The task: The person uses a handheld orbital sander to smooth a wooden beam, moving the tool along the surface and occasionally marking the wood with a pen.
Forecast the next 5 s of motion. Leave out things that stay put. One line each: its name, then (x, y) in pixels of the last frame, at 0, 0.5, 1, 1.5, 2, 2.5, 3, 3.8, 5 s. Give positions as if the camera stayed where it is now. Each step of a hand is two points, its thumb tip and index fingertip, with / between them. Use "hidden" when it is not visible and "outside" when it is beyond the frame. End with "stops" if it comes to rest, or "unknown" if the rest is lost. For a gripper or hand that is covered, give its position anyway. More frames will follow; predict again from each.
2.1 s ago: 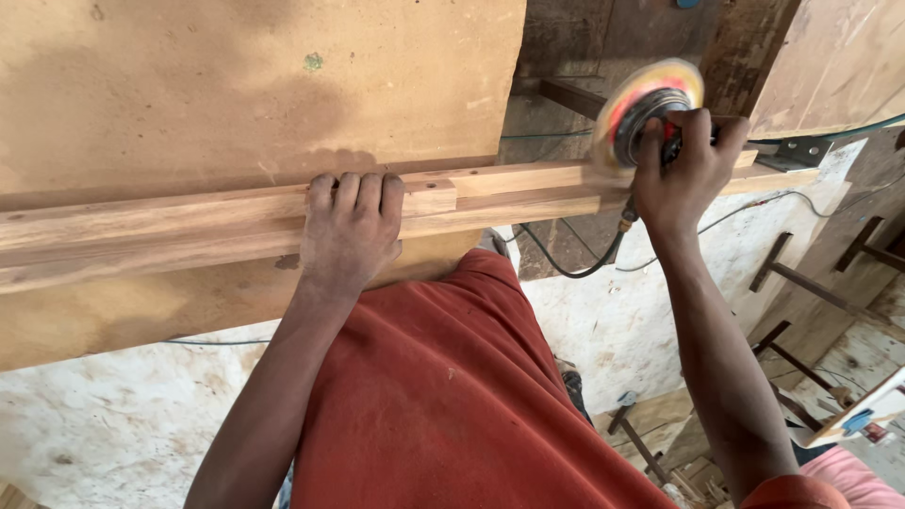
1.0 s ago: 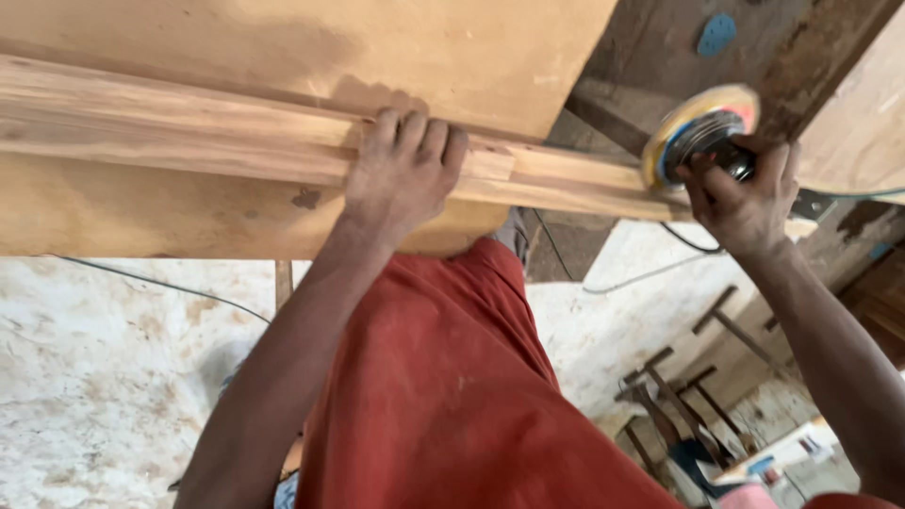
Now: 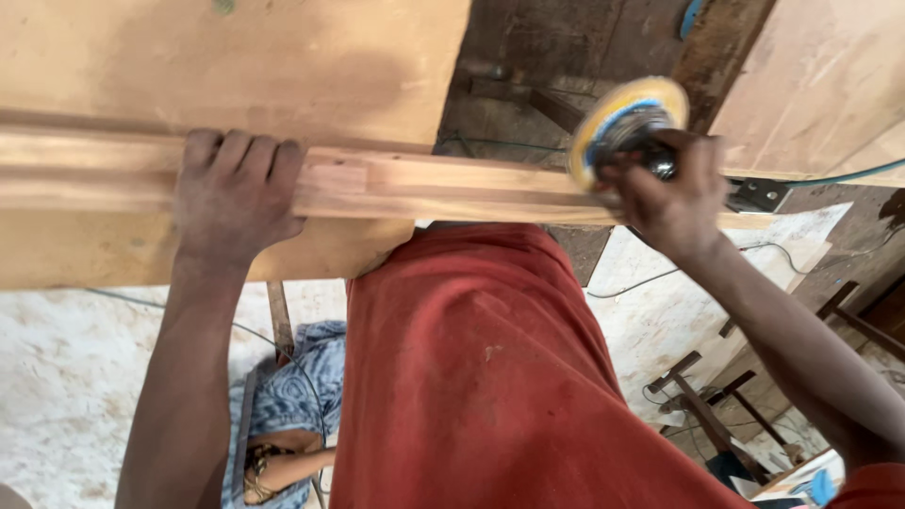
handheld orbital sander: (632, 139) (621, 142) (622, 159) (678, 168) (633, 159) (691, 185) (672, 144) (510, 127) (139, 31)
long wooden beam with metal brackets: (346, 184) (326, 147) (343, 148) (349, 167) (375, 177) (393, 174) (373, 160) (217, 144) outside
left hand: (279, 193)/(290, 158) (263, 149)/(275, 115) (244, 141)/(264, 93) (264, 154)/(265, 124) (255, 180)/(234, 115) (299, 156)/(303, 123) (308, 155)/(309, 121) (366, 204)/(357, 131) outside
right hand: (598, 184)/(623, 168) (578, 183)/(601, 170) (579, 200)/(587, 176) (664, 188)/(674, 193) (617, 190)/(623, 185) (672, 199)/(686, 193) (648, 163)/(665, 154) (493, 157)/(496, 146) (136, 73)/(132, 53)

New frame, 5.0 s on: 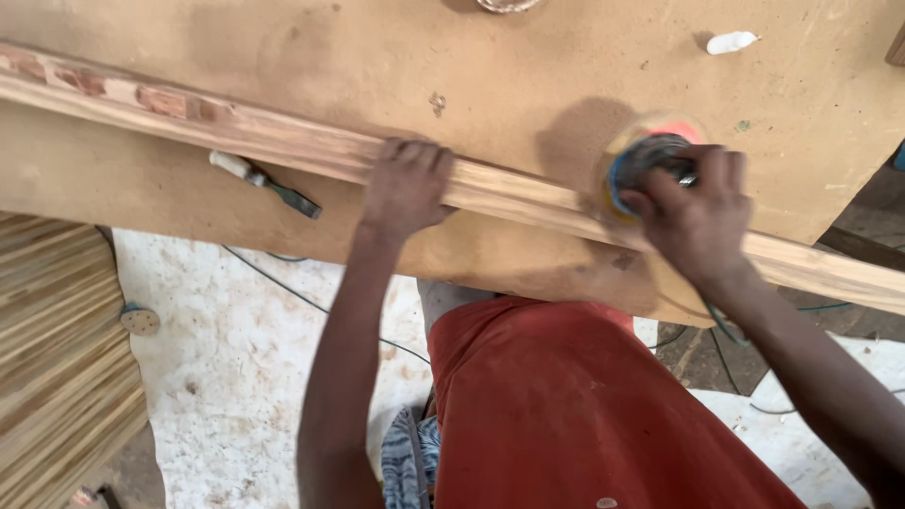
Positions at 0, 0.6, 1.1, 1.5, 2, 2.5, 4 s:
handheld orbital sander: (653, 170) (636, 167) (472, 75) (249, 30) (281, 40) (386, 77) (550, 132)
long wooden beam with metal brackets: (488, 191) (435, 154) (325, 106) (253, 112) (256, 106) (304, 121) (433, 165)
left hand: (451, 207)/(442, 152) (314, 127)/(286, 60) outside/(161, 37) (164, 30)/(167, 54) (163, 28)/(170, 39) (165, 33)/(176, 54) (214, 74)/(218, 92)
right hand: (629, 194)/(645, 184) (612, 191)/(632, 179) (458, 113)/(472, 95) (247, 71)/(234, 51) (281, 86)/(272, 63) (374, 108)/(379, 89) (530, 173)/(547, 156)

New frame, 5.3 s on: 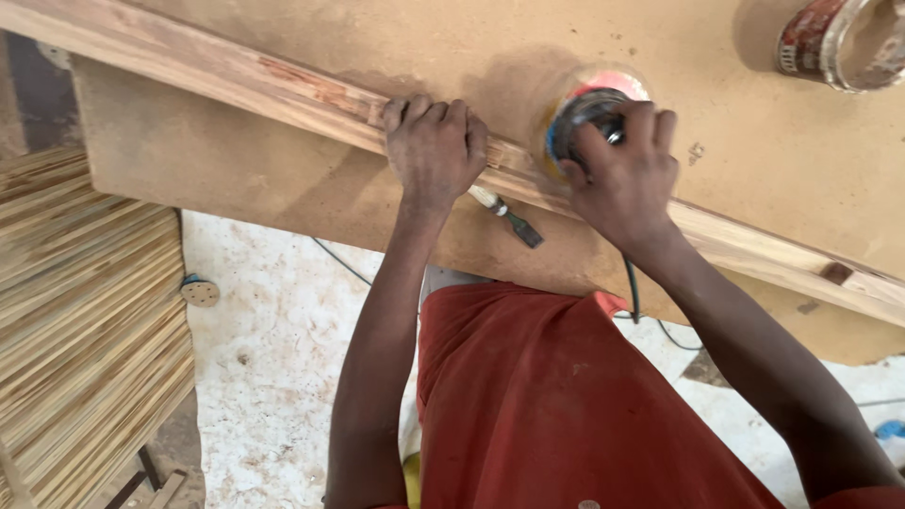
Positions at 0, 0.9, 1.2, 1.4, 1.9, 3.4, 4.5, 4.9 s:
handheld orbital sander: (594, 127) (520, 119) (412, 67) (382, 66) (405, 64) (439, 83) (485, 94) (421, 77)
long wooden beam with metal brackets: (537, 184) (397, 143) (379, 140) (368, 146) (361, 131) (331, 120) (359, 124) (336, 122)
left hand: (468, 110)/(458, 126) outside outside outside outside outside outside outside
right hand: (573, 165)/(583, 146) (510, 153)/(533, 136) (390, 106)/(406, 92) (358, 96)/(375, 89) (398, 83)/(409, 78) (444, 111)/(451, 99) (496, 123)/(505, 109) (429, 98)/(433, 86)

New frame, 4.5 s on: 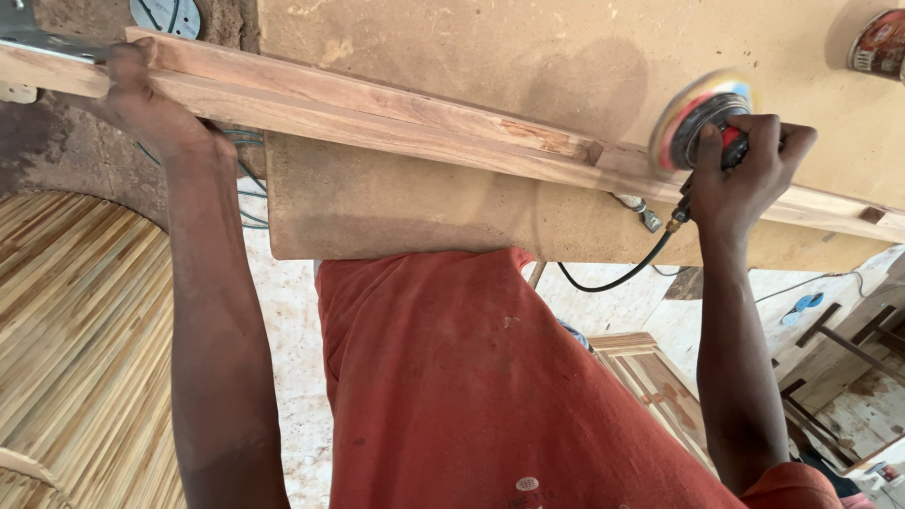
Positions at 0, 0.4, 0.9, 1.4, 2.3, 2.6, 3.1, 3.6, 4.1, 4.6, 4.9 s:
handheld orbital sander: (706, 127) (673, 122) (689, 121) (715, 137) (732, 142) (709, 136) (680, 125) (551, 63) (450, 47) outside outside
long wooden beam with metal brackets: (552, 153) (550, 156) (553, 154) (572, 162) (580, 164) (575, 164) (555, 160) (495, 143) (435, 120) (412, 113) (360, 103)
left hand: (143, 60)/(111, 47) (159, 60)/(89, 58) (152, 62)/(96, 59) (156, 65)/(130, 51) (136, 53)/(143, 38) (141, 46)/(148, 36) (86, 32)/(84, 37) (98, 38)/(95, 35) outside/(12, 44) outside outside
right hand: (717, 151)/(732, 141) (679, 138)/(693, 130) (703, 140)/(717, 129) (725, 148)/(737, 138) (751, 158)/(766, 156) (703, 153)/(721, 142) (688, 141)/(707, 128) (550, 76)/(568, 54) (445, 62)/(463, 44) (248, 17)/outside (102, 1)/outside

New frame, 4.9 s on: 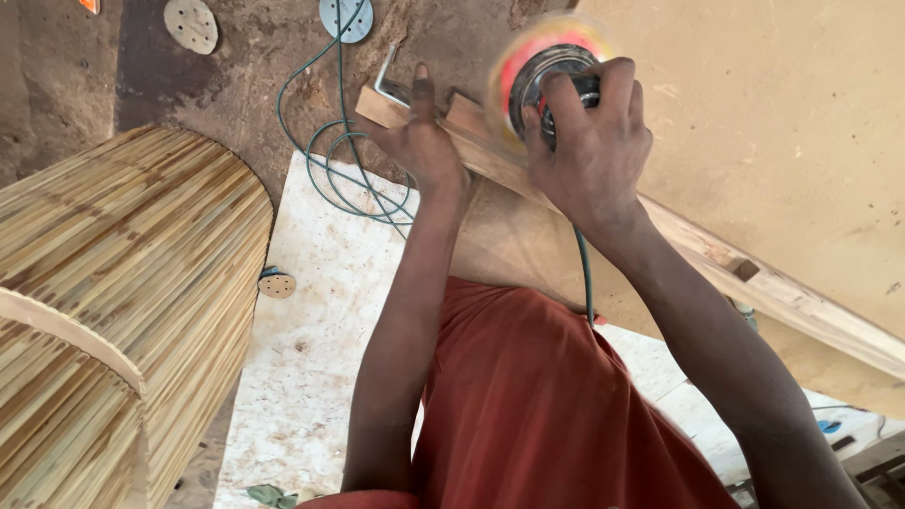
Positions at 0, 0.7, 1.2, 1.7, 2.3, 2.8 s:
handheld orbital sander: (552, 88) (498, 49) (489, 46) (589, 108) (572, 95) (623, 133)
long wooden beam with metal brackets: (679, 240) (659, 222) (654, 225) (692, 244) (608, 221) (612, 226)
right hand: (531, 111)/(548, 90) (481, 81)/(494, 45) (475, 85)/(483, 55) (578, 122)/(594, 113) (565, 126)/(574, 110) (598, 157)/(619, 148)

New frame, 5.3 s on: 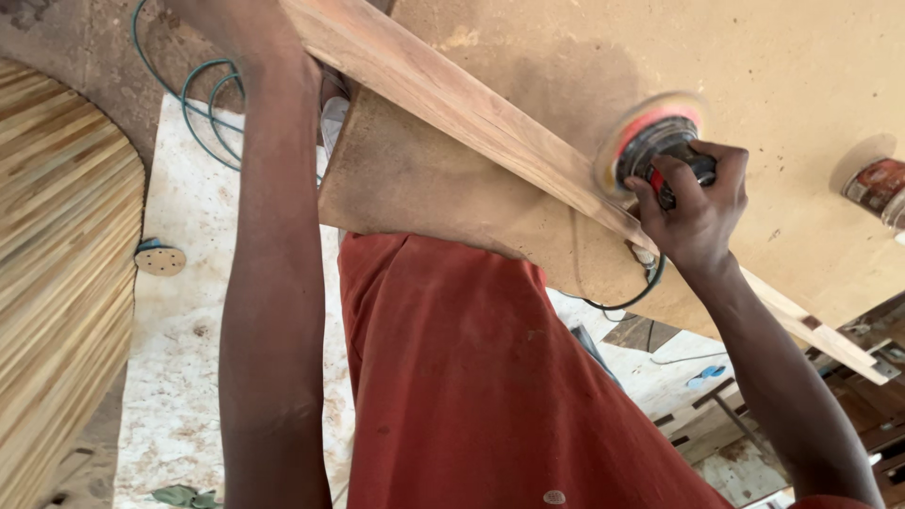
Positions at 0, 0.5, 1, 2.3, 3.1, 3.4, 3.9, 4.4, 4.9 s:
handheld orbital sander: (658, 153) (644, 140) (617, 119) (561, 75) (641, 321) (564, 298) (606, 280) (748, 86) (630, 18)
long wooden beam with metal brackets: hidden hidden (568, 183) (509, 128) (645, 209) (670, 185) (685, 182) (576, 155) (536, 98)
right hand: (630, 177)/(661, 167) (622, 168)/(651, 157) (597, 152)/(623, 135) (538, 103)/(561, 82) (651, 339)/(671, 327) (601, 326)/(583, 308) (639, 284)/(613, 280) (719, 116)/(772, 83) (588, 58)/(626, 18)

